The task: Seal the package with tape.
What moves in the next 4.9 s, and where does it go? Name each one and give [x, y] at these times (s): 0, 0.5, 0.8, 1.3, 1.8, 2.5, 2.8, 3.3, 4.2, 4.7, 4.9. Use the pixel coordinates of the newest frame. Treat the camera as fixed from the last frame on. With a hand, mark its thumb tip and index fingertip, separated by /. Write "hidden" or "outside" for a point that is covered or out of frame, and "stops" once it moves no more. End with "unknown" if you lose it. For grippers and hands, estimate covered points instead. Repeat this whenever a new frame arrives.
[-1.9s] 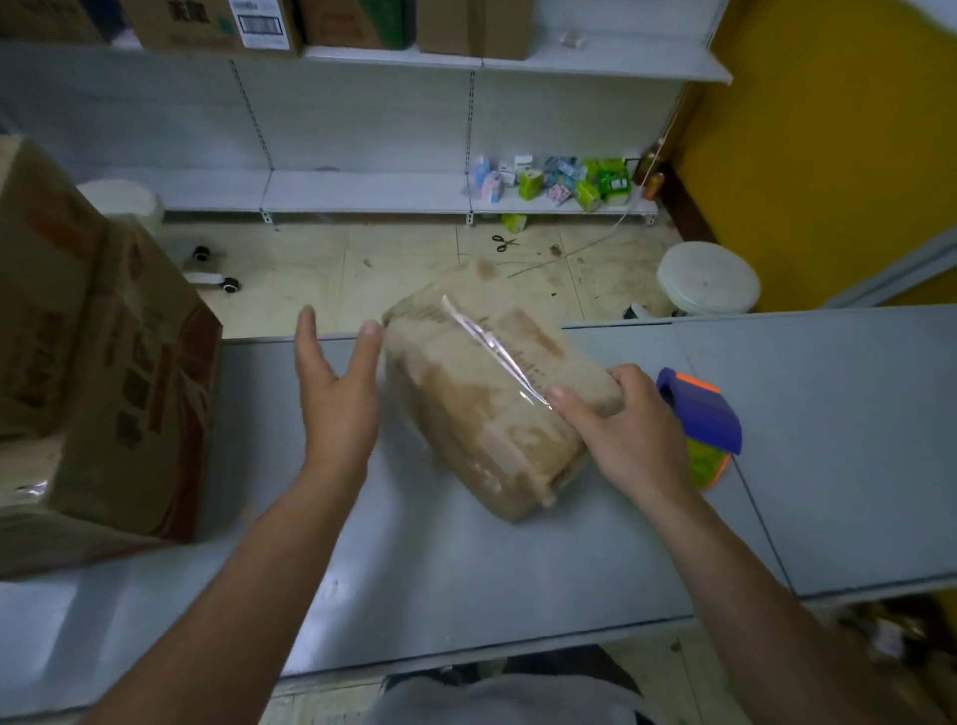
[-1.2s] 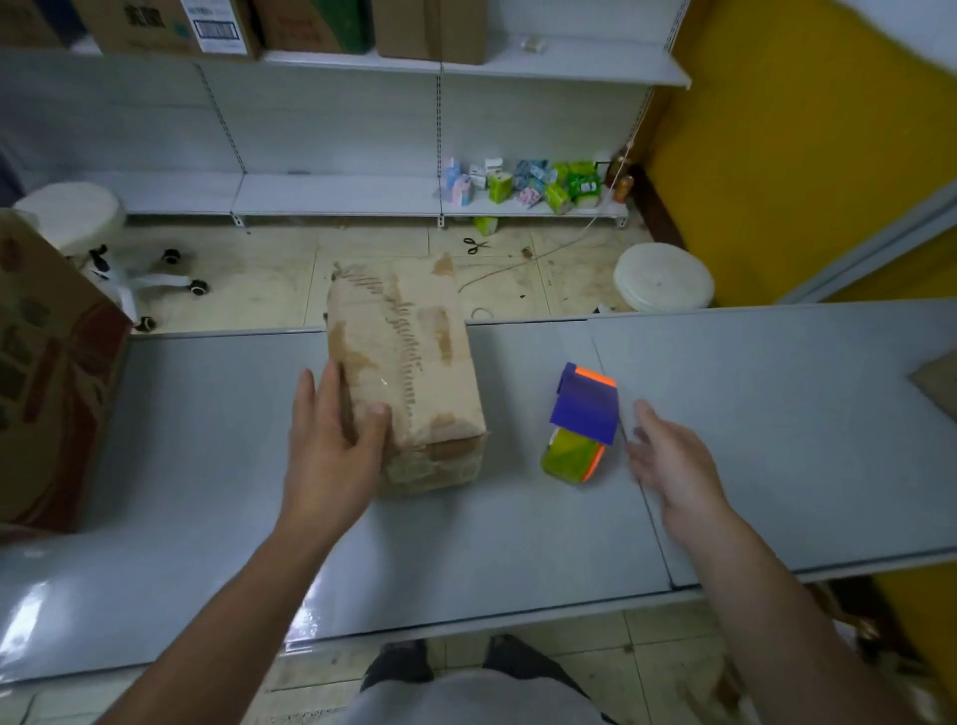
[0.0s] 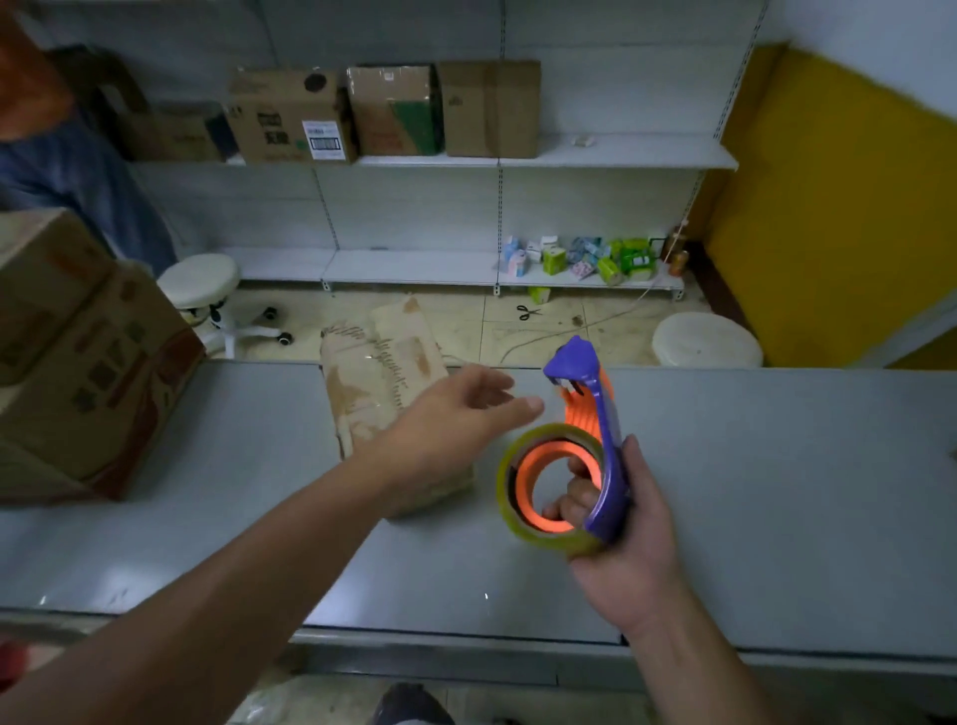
blue and orange tape dispenser: [573, 448] [552, 486] [535, 487] [534, 519] [497, 497] [446, 422] [461, 404] [476, 397] [471, 407] [479, 410] [490, 406]
left hand: [546, 405]/[522, 384] [546, 438]/[533, 444] [514, 433]/[517, 448] [480, 456]/[498, 453] [448, 409]/[461, 410] [306, 411]/[315, 402] [310, 452]/[309, 448] [331, 471]/[331, 471] [301, 401]/[292, 384] [399, 387]/[384, 350] [399, 386]/[389, 353]
right hand: [619, 428]/[585, 451] [593, 479]/[544, 477] [568, 482]/[522, 492] [559, 502]/[511, 538] [515, 501]/[501, 532] [444, 412]/[479, 438] [457, 389]/[479, 416] [454, 395]/[490, 408] [463, 398]/[493, 418] [468, 404]/[494, 420] [480, 401]/[504, 420]

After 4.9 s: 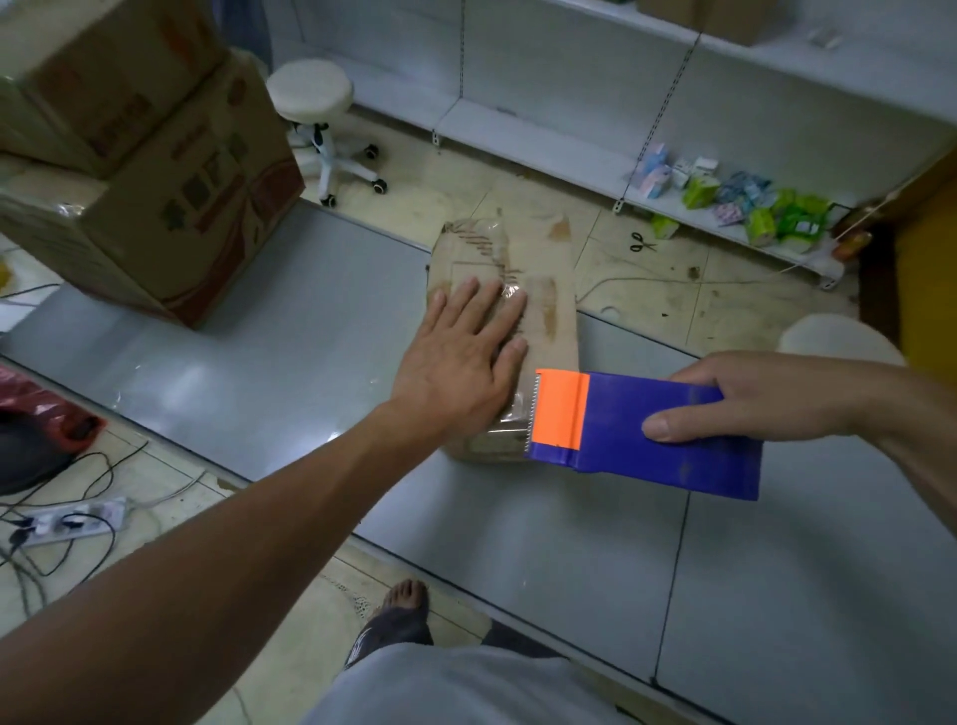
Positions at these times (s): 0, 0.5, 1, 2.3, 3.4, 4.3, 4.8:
worn stained cardboard package: [504, 329] [508, 331] [512, 331] [511, 359] [493, 348] [497, 350] [470, 365]
blue and orange tape dispenser: [643, 431] [720, 438] [730, 444] [630, 487] [591, 513] stops
left hand: [518, 337]/[516, 284] [521, 338]/[518, 288] [520, 341]/[519, 289] [527, 349]/[538, 298] [460, 396]/[477, 334] [488, 396]/[447, 321] [441, 359]/[446, 300]
right hand: [634, 422]/[643, 441] [737, 431]/[712, 452] [757, 446]/[725, 462] [594, 496]/[637, 515] [508, 406]/[534, 364] [500, 403]/[586, 374] [486, 411]/[548, 373]

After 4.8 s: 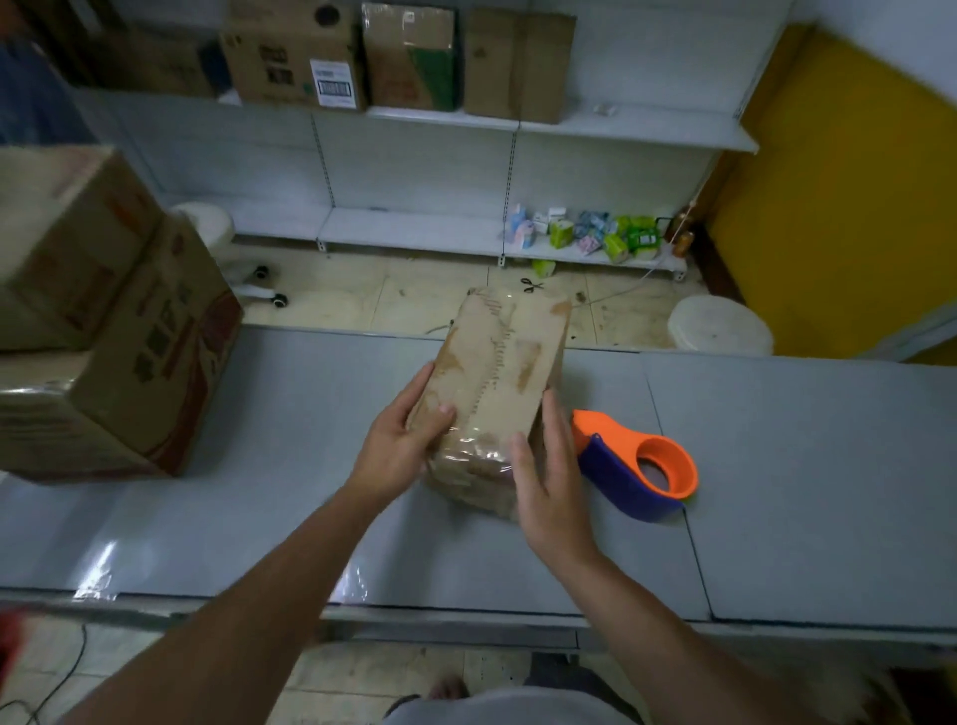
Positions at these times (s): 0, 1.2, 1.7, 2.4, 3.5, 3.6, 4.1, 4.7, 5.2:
worn stained cardboard package: [490, 396] [429, 397] [477, 399] [469, 387] stops
blue and orange tape dispenser: [634, 465] [634, 465] [616, 495] [630, 495] [623, 532] [625, 526] [646, 494] [599, 436] [590, 438]
left hand: [454, 406]/[439, 359] [468, 383]/[456, 353] [499, 378]/[482, 343] [508, 347]/[506, 310] [549, 433]/[552, 453] [547, 428]/[552, 446] [410, 361]/[419, 375] [372, 416]/[385, 428] [394, 433]/[398, 422]
right hand: [512, 430]/[543, 387] [497, 445]/[497, 441] [614, 530]/[632, 488] [629, 527]/[637, 499] [633, 572]/[612, 541] [637, 563]/[615, 533] [657, 525]/[643, 504] [599, 449]/[606, 445] [592, 456]/[598, 455]

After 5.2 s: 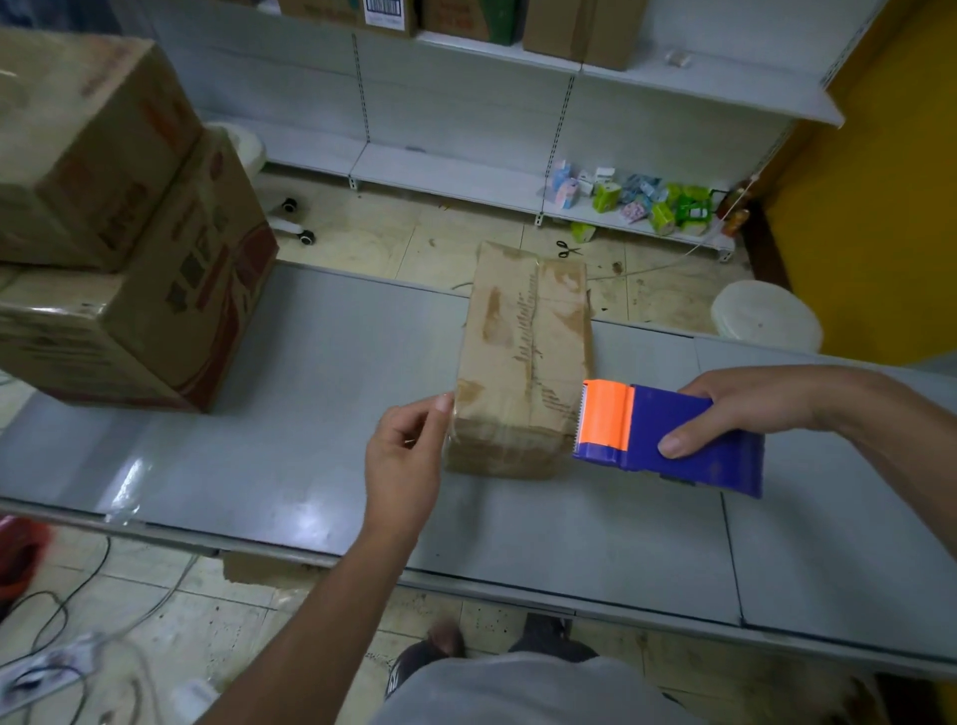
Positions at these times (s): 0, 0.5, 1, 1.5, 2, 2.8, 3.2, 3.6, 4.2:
worn stained cardboard package: [522, 359] [522, 359] [536, 353] [540, 352] [528, 362] [535, 370] [535, 370] [528, 351] [526, 352]
blue and orange tape dispenser: [667, 435] [666, 436] [678, 454] [706, 464] [767, 406] [649, 455] [664, 463] stops
left hand: [442, 399]/[446, 387] [438, 310]/[428, 278] [573, 364]/[568, 314] [577, 368]/[571, 316] [568, 364]/[562, 312] [573, 329]/[575, 296] [540, 433]/[535, 350] [532, 422]/[524, 360] [469, 360]/[453, 332]
right hand: [668, 455]/[660, 449] [668, 456]/[659, 451] [679, 473]/[671, 463] [684, 479]/[710, 480] [719, 423]/[752, 412] [625, 477]/[669, 461] [556, 416]/[561, 353] [531, 417]/[534, 366] [611, 366]/[612, 343]

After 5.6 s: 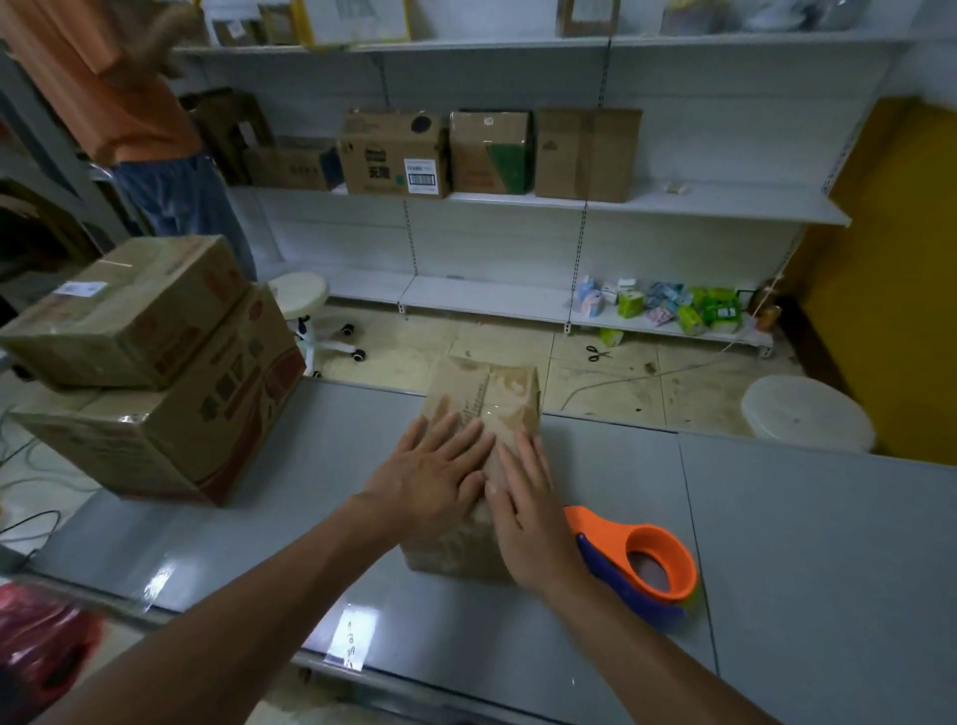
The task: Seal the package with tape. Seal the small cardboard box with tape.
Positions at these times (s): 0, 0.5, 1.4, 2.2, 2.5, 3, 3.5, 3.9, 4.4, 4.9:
worn stained cardboard package: [473, 463] [438, 469] [366, 447] [277, 415] [276, 415] [252, 406] hidden hidden hidden hidden
left hand: [486, 474]/[499, 424] [380, 440]/[333, 402] [270, 437]/[260, 426] [198, 424]/[177, 417] [196, 426]/[190, 446] [286, 419]/[297, 387] [720, 476]/[714, 442] outside outside outside
right hand: [489, 475]/[496, 431] [472, 406]/[505, 371] [394, 371]/[449, 358] [248, 406]/[302, 405] [252, 405]/[298, 407] [358, 368]/[410, 372] outside outside outside outside

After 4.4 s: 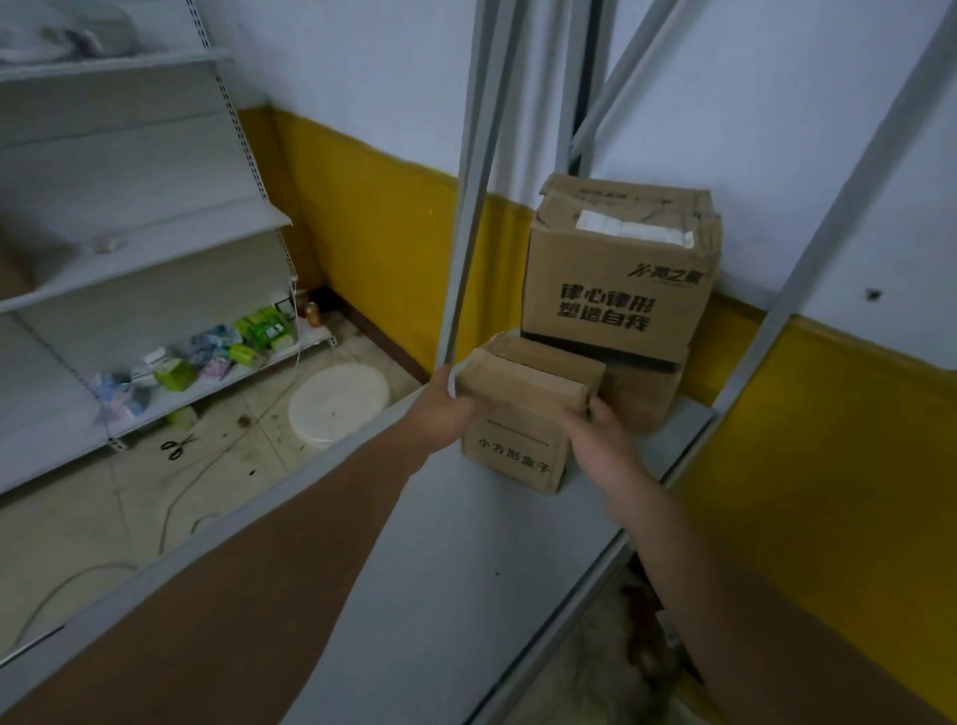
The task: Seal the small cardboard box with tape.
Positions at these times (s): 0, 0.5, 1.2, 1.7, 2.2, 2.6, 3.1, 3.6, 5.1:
small brown cardboard box: [523, 411] [364, 397] outside outside outside outside outside outside outside
left hand: [498, 393]/[452, 362] [293, 404]/[289, 389] unknown
right hand: [556, 401]/[572, 383] [392, 391]/[401, 348] outside outside outside outside outside outside outside

